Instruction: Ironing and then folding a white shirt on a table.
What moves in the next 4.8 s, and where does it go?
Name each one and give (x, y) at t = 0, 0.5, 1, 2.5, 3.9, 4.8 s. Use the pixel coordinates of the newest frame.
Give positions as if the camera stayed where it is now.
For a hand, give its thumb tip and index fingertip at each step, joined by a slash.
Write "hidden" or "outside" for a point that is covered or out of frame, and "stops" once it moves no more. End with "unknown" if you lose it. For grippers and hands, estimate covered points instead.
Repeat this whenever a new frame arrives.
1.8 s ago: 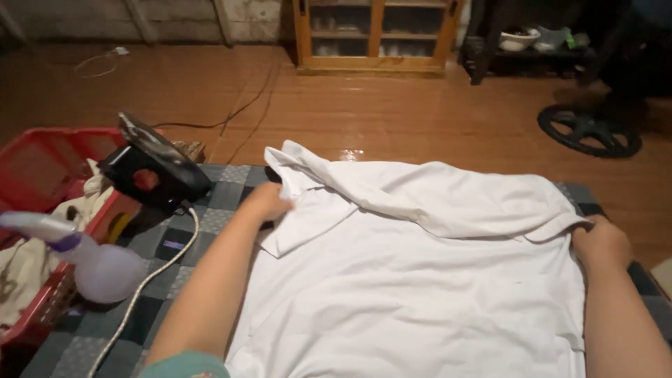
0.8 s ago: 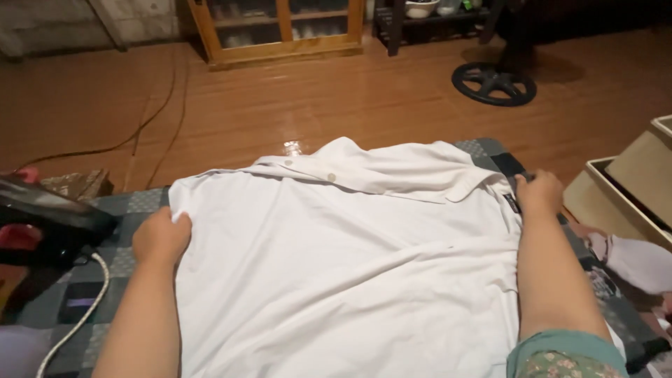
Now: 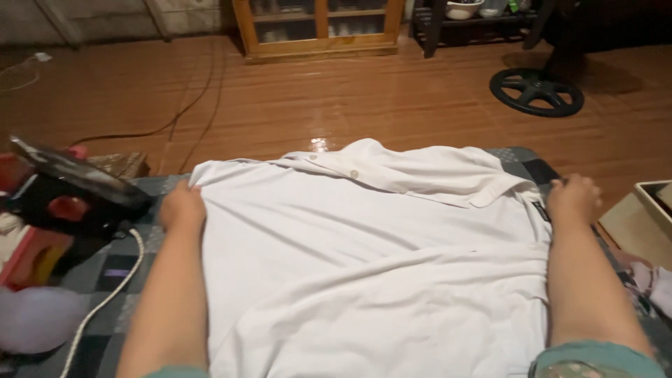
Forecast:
white button-up shirt: (376, 262) (383, 274) (373, 277) (355, 283) (369, 285) (369, 287)
left hand: (198, 187)/(189, 190) (213, 262)/(174, 233) (172, 373)/(181, 333) (294, 228)/(287, 214) (216, 186)/(203, 187) (315, 216)/(314, 195)
right hand: (555, 181)/(568, 179) (547, 253)/(572, 243) (643, 342)/(638, 316) (458, 236)/(452, 205) (481, 183)/(470, 186) (472, 200)/(475, 188)

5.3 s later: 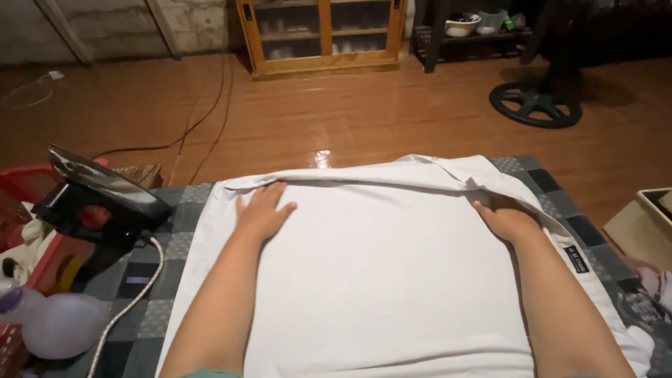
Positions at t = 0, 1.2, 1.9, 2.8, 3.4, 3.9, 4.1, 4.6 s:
white button-up shirt: (383, 273) (385, 269) (388, 269) (382, 265) (381, 274) (371, 287) (371, 298) (369, 296)
left hand: (295, 207)/(283, 186) (407, 193)/(393, 179) (325, 207)/(321, 185) (272, 197)/(254, 179) (256, 198)/(236, 184) (240, 341)/(234, 293) outside/(236, 328) outside
right hand: (474, 205)/(491, 189) (489, 200)/(493, 189) (457, 212)/(468, 198) (472, 197)/(484, 190) (472, 201)/(477, 188) (491, 240)/(498, 217) stops

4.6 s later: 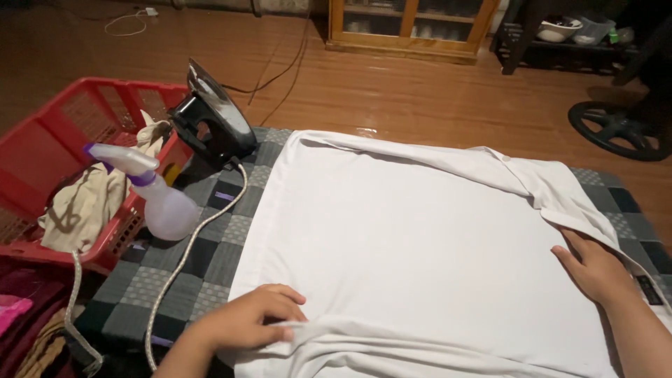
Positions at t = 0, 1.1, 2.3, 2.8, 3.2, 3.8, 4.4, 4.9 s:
translucent purple spray bottle: (163, 204) (393, 203) (501, 256) (464, 217) (613, 211) (642, 211) (642, 216) (651, 208)
black clothes iron: (212, 120) (212, 120) (212, 120) (212, 120) (212, 120) (206, 141) (282, 156) (324, 177)
left hand: (290, 341)/(300, 328) (390, 236)/(388, 193) (309, 170)/(303, 158) (314, 175)/(309, 161) (260, 150)/(244, 133) (197, 163)/(193, 162) (298, 123)/(278, 123) (352, 143)/(327, 152)
right hand: (552, 247)/(565, 225) (438, 235)/(451, 160) (445, 234)/(444, 210) (410, 169)/(420, 164) (632, 149)/(653, 141) (613, 203)/(655, 201) (624, 219)/(662, 218) (658, 219)/(666, 216)

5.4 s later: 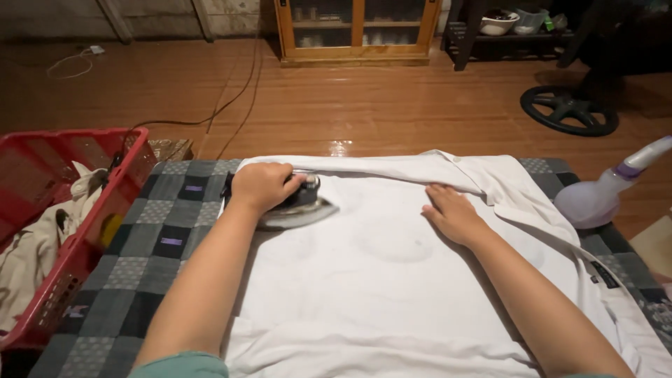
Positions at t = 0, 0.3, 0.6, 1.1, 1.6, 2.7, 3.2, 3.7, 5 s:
white button-up shirt: (399, 268) (399, 268) (399, 268) (399, 268) (399, 268) (399, 268) (399, 268) (399, 268) (415, 253)
translucent purple spray bottle: (596, 197) (596, 197) (596, 197) (596, 197) (596, 197) (596, 197) (596, 197) (578, 184) (585, 181)
black clothes iron: (284, 202) (284, 191) (339, 182) (287, 180) (275, 185) (485, 192) (508, 201) (512, 207) (567, 246)
left hand: (302, 173)/(281, 178) (304, 159)/(282, 167) (369, 154)/(346, 160) (309, 151)/(292, 158) (292, 155)/(272, 159) (533, 173)/(496, 175) (559, 198)/(516, 191) (563, 196)/(523, 194) (624, 245)/(565, 238)
right hand: (422, 212)/(425, 189) (444, 193)/(452, 167) (448, 202)/(453, 176) (447, 207)/(449, 186) (476, 191)/(483, 158) (569, 172)/(553, 161) (621, 201)/(640, 198) (568, 206)/(578, 200) (616, 273)/(617, 278)

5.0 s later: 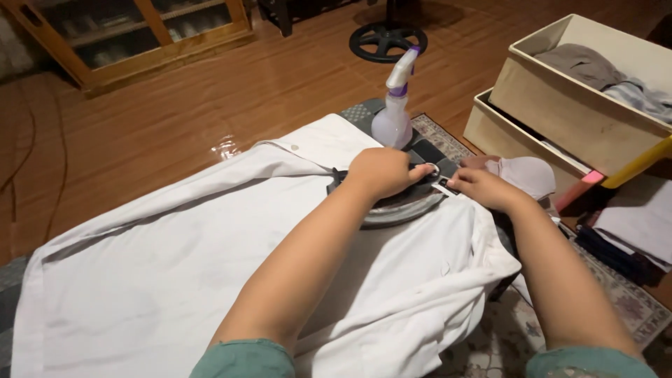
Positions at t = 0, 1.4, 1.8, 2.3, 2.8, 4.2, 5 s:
white button-up shirt: (268, 262) (278, 275) (278, 275) (264, 273) (250, 289) (268, 297) (268, 297)
black clothes iron: (388, 194) (89, 317) (216, 237) (324, 172) (315, 218) (119, 243) (230, 259)
left hand: (432, 171)/(395, 180) (100, 266)/(72, 286) (240, 197)/(216, 208) (358, 137)/(334, 149) (354, 185)/(327, 196) (130, 191)/(118, 212) (256, 226)/(233, 236)
right hand: (449, 186)/(453, 188) (341, 196)/(342, 168) (359, 185)/(364, 150) (385, 162)/(371, 125) (389, 163)/(369, 141) (371, 192)/(367, 173) (360, 194)/(354, 171)

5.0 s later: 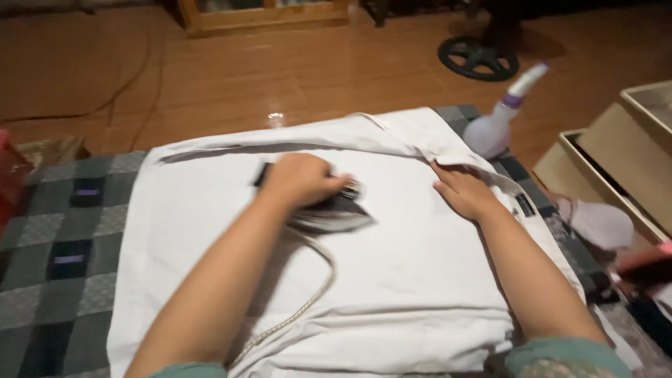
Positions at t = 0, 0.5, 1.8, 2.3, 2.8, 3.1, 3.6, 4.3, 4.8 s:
white button-up shirt: (341, 247) (341, 247) (341, 247) (341, 247) (341, 247) (341, 247) (341, 247) (345, 240) (318, 227)
black clothes iron: (317, 204) (353, 268) (268, 227) (272, 204) (141, 216) (257, 173) (207, 175) (312, 184) (445, 196)
left hand: (351, 181)/(322, 186) (401, 262)/(362, 255) (303, 205)/(271, 207) (309, 171)/(277, 177) (150, 166)/(126, 184) (286, 136)/(265, 141) (230, 135)/(212, 143) (343, 162)/(315, 164) (504, 182)/(464, 182)
right hand: (436, 185)/(434, 162) (441, 186)/(438, 162) (389, 190)/(382, 166) (390, 183)/(381, 162) (393, 184)/(391, 162) (402, 183)/(401, 162) (410, 180)/(409, 162) (463, 182)/(456, 169) (501, 200)/(503, 196)

